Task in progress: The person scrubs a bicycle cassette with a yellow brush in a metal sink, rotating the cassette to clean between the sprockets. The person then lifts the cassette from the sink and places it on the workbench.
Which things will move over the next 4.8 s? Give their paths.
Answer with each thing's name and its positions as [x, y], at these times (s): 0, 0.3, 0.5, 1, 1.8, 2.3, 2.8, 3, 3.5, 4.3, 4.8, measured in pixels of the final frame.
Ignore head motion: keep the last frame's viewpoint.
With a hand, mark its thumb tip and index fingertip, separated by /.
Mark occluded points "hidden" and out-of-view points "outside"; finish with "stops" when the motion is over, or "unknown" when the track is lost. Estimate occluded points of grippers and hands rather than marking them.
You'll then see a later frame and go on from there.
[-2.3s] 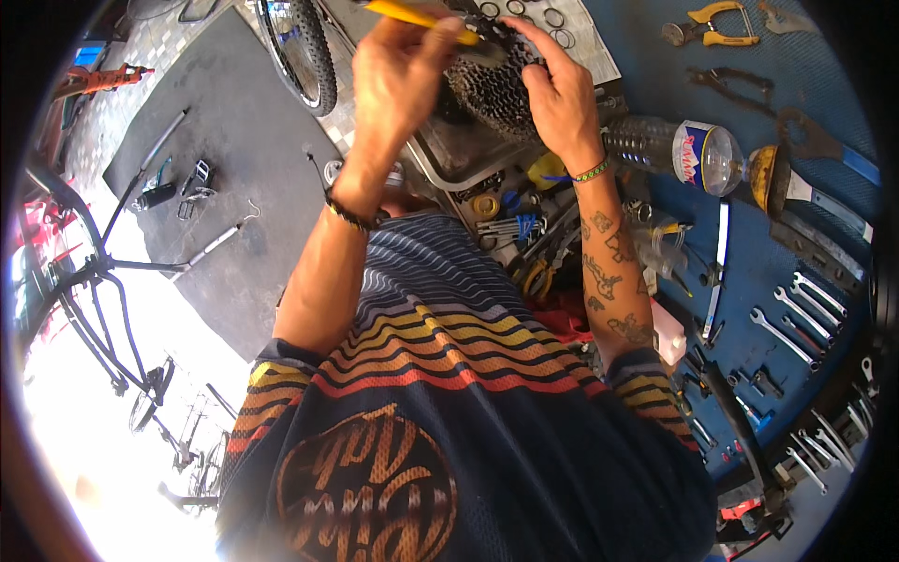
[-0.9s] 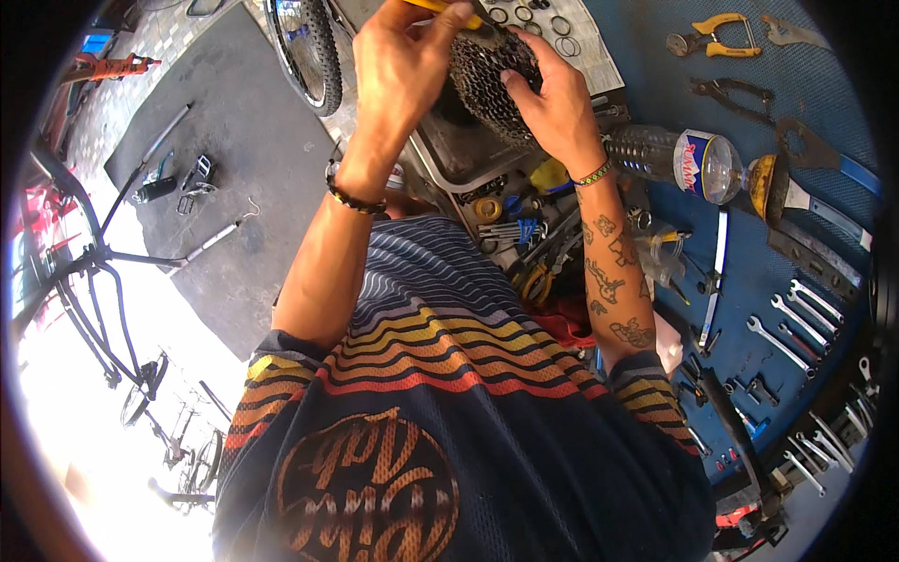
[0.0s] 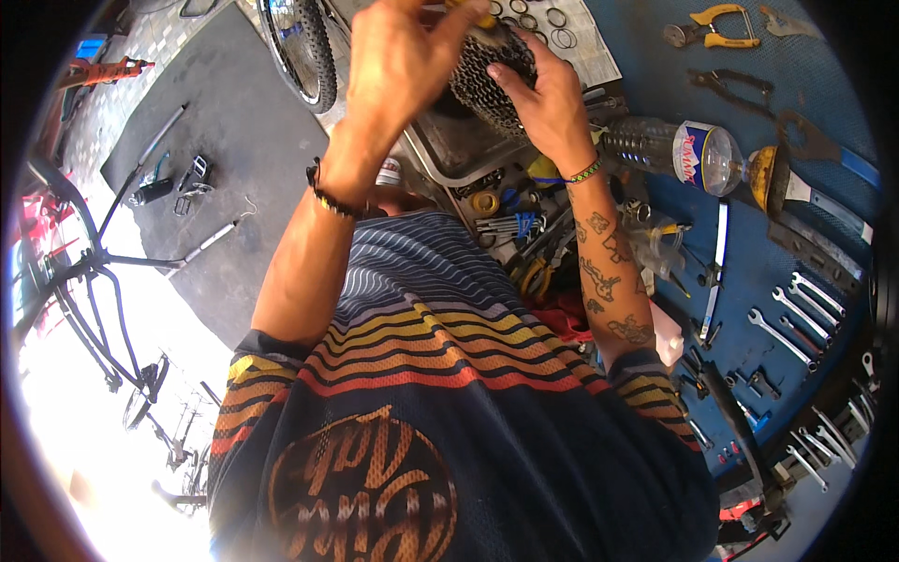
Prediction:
yellow-handled brush: [471, 11] outside [446, 3] [428, 48] [440, 6] [445, 16] [437, 22] [449, 33] [463, 48] [403, 51] [410, 79]
bicycle cassette: [494, 77] [490, 70] [496, 77] [494, 66] [495, 74] [500, 77] [494, 75] [497, 72] [498, 75] [470, 70] [466, 75]
left hand: [495, 2]/outside outside outside [426, 57]/[411, 45] [461, 7]/outside [465, 22]/[454, 14] [457, 27]/[447, 21] [468, 41]/[456, 30] [486, 60]/[477, 50] [446, 65]/[439, 54] [432, 85]/[426, 72]
right hand: [490, 66]/[502, 32] [499, 68]/[509, 34] [502, 69]/[512, 38] [494, 55]/[506, 23] [486, 63]/[486, 11] [490, 69]/[488, 12] [495, 52]/[482, 9] [509, 28]/[481, 7] [491, 31]/[482, 9] [466, 34]/[460, 8] [452, 31]/outside

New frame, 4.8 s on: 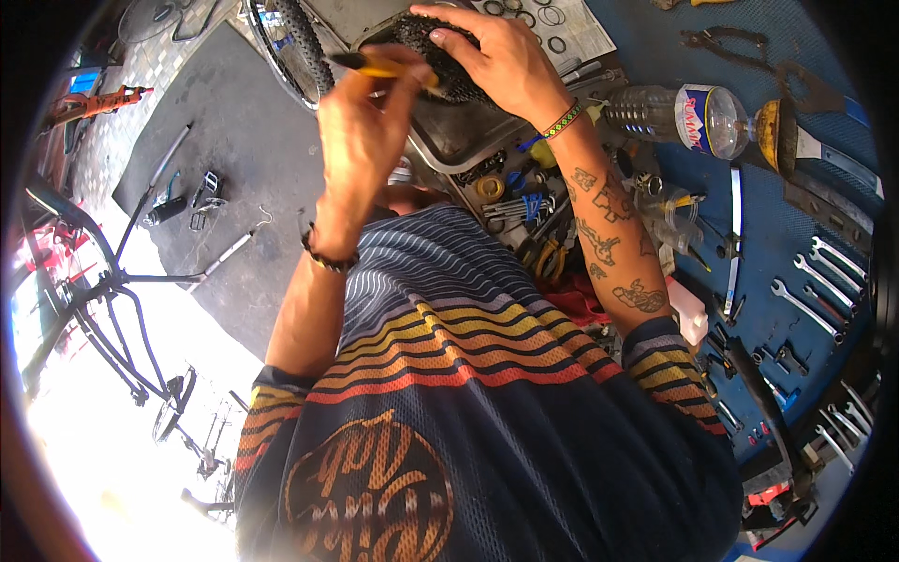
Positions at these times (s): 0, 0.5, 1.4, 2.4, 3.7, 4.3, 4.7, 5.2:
yellow-handled brush: [393, 70] [406, 84] [415, 50] [419, 50] [409, 16] [402, 13] [439, 8] [421, 10]
bicycle cassette: [447, 59] [449, 60] [473, 48] [474, 55] [479, 56] [486, 55] [480, 57] [469, 55]
left hand: [415, 73]/[409, 62] [437, 86]/[433, 72] [410, 60]/[401, 46] [445, 50]/[437, 41] [436, 21]/[430, 15] [433, 29]/[427, 22] [463, 28]/[461, 24] [443, 18]/[440, 18]
right hand: [425, 18]/outside [435, 42]/[421, 18] [485, 36]/[491, 2] [490, 42]/[480, 9] outside/[489, 1] outside outside/[454, 9] outside/[431, 1]

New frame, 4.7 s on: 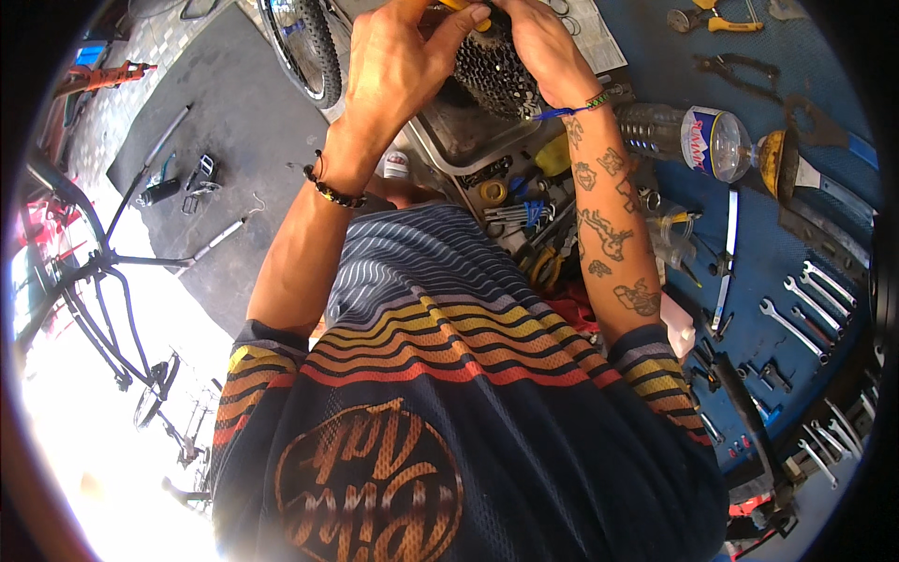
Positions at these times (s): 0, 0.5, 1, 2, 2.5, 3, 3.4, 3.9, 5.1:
yellow-handled brush: [466, 10] [448, 10] [422, 15] [479, 24] [473, 11] outside outside [409, 1] [422, 19]
bicycle cassette: [497, 62] [488, 60] [484, 53] [509, 76] [509, 67] [487, 59] [488, 53] [492, 54] [495, 58]
left hand: [488, 32]/[486, 28] [469, 20]/[465, 20] [459, 25]/[447, 14] [486, 9]/[478, 0] [490, 6]/outside outside outside outside [436, 13]/[432, 14]
right hand: outside/[476, 12] outside/[455, 1] outside/[490, 19] outside outside [509, 3]/[496, 19] [512, 12]/[503, 13] [492, 35]/[502, 13] [486, 61]/[502, 11]

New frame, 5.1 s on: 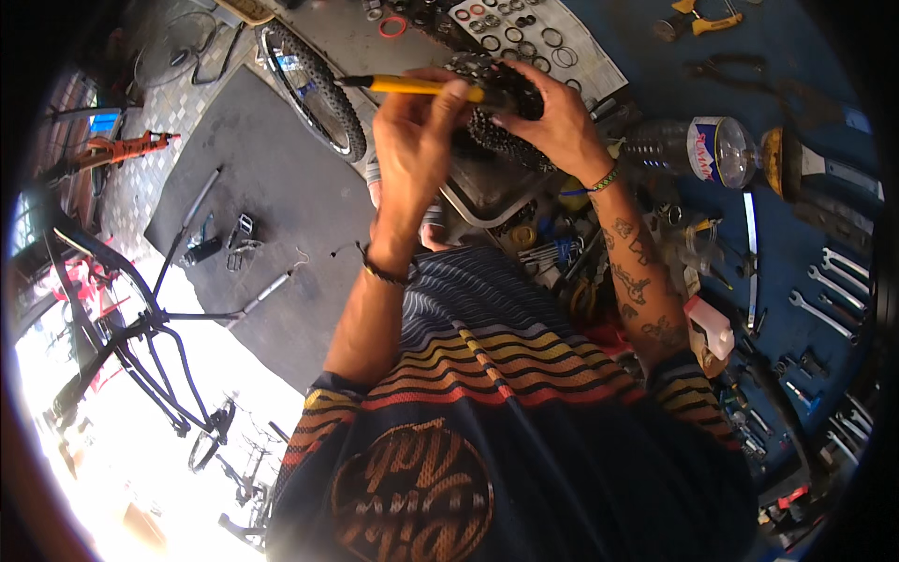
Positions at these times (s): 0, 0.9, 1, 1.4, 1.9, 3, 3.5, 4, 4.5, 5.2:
yellow-handled brush: [428, 89] [445, 91] [418, 90] [421, 97] [411, 105] [417, 115] [415, 115] [428, 99] [455, 108] [464, 113]
left hand: [440, 82]/[437, 80] [464, 86]/[455, 83] [464, 88]/[453, 84] [463, 100]/[454, 92] [454, 105]/[446, 99] [457, 117]/[449, 108] [444, 118]/[434, 108] [441, 111]/[425, 98] [476, 109]/[467, 103] [477, 107]/[470, 100]
right hand: [495, 118]/[499, 64] [507, 120]/[513, 66] [508, 119]/[512, 64] [511, 108]/[505, 66] [507, 107]/[494, 66] [512, 111]/[501, 72] [513, 109]/[508, 72] [523, 106]/[530, 61] [514, 104]/[513, 72] [498, 93]/[501, 66]

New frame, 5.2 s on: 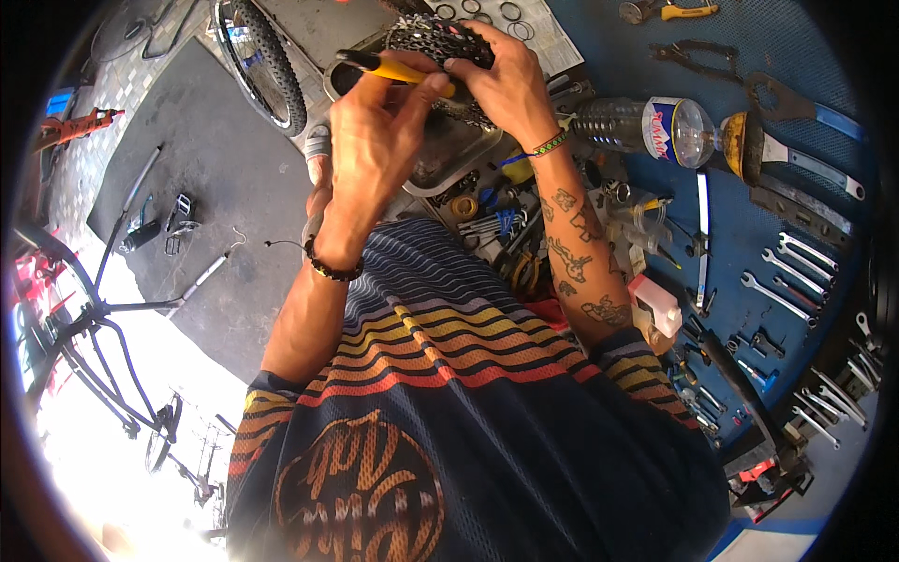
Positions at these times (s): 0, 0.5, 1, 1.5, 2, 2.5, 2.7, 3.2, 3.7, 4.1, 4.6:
yellow-handled brush: [410, 74] [407, 52] [417, 40] [421, 38] [417, 20] [414, 10] [422, 8] outside [362, 10] [411, 36] [371, 22]
bicycle cassette: [447, 67] [453, 73] [470, 85] [464, 76] [460, 77] [458, 78] [458, 79] [459, 82] [456, 78] [472, 78] [464, 80]
left hand: [424, 69]/[418, 62] [418, 48]/[411, 39] [427, 40]/[419, 34] [428, 20]/[419, 14] [428, 18]/[418, 11] [427, 16]/[419, 9] [436, 11]/[426, 4] [429, 3]/outside [372, 1]/[375, 5] [408, 54]/[395, 43] [399, 30]/[390, 26]
right hand: [448, 57]/[454, 31] [465, 29]/[463, 25] [476, 18]/[471, 23] [475, 15]/[471, 25] [477, 2]/[468, 19] [481, 2]/[465, 30] [483, 4]/[465, 31] [484, 8]/[466, 43] [458, 45]/[471, 35] [490, 58]/[504, 27] [471, 64]/[478, 27]

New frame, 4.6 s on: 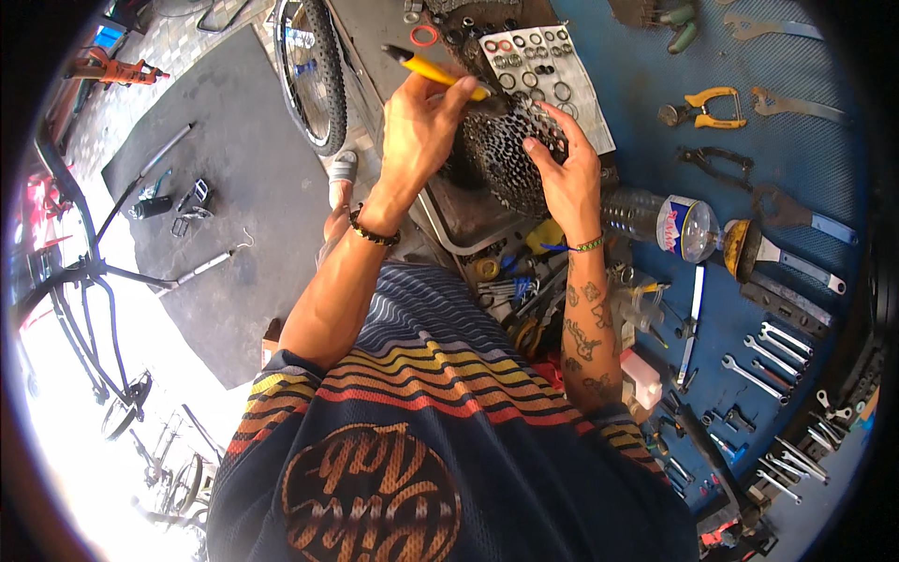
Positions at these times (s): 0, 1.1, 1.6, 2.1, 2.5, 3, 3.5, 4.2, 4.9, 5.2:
yellow-handled brush: [447, 77] [451, 89] [438, 86] [435, 91] [467, 103] [450, 104] [435, 100] [436, 90] [443, 95] [452, 122]
bicycle cassette: [517, 155] [513, 157] [508, 154] [508, 155] [514, 155] [510, 152] [501, 149] stops
left hand: [471, 93]/[461, 85] [467, 86]/[460, 82] [476, 90]/[472, 91] [466, 94]/[461, 92] [482, 102]/[477, 97] [481, 114]/[475, 108] [476, 116]/[469, 110] [477, 108]/[469, 103] [480, 118]/[469, 110] [468, 127]/[461, 120]
right hand: [526, 141]/[539, 108] [517, 142]/[526, 105] [527, 144]/[526, 102] [531, 141]/[526, 102] [534, 141]/[529, 101] [532, 142]/[527, 102] [530, 139]/[526, 101] [526, 139]/[521, 101] [524, 147]/[516, 110] [521, 148]/[512, 108]

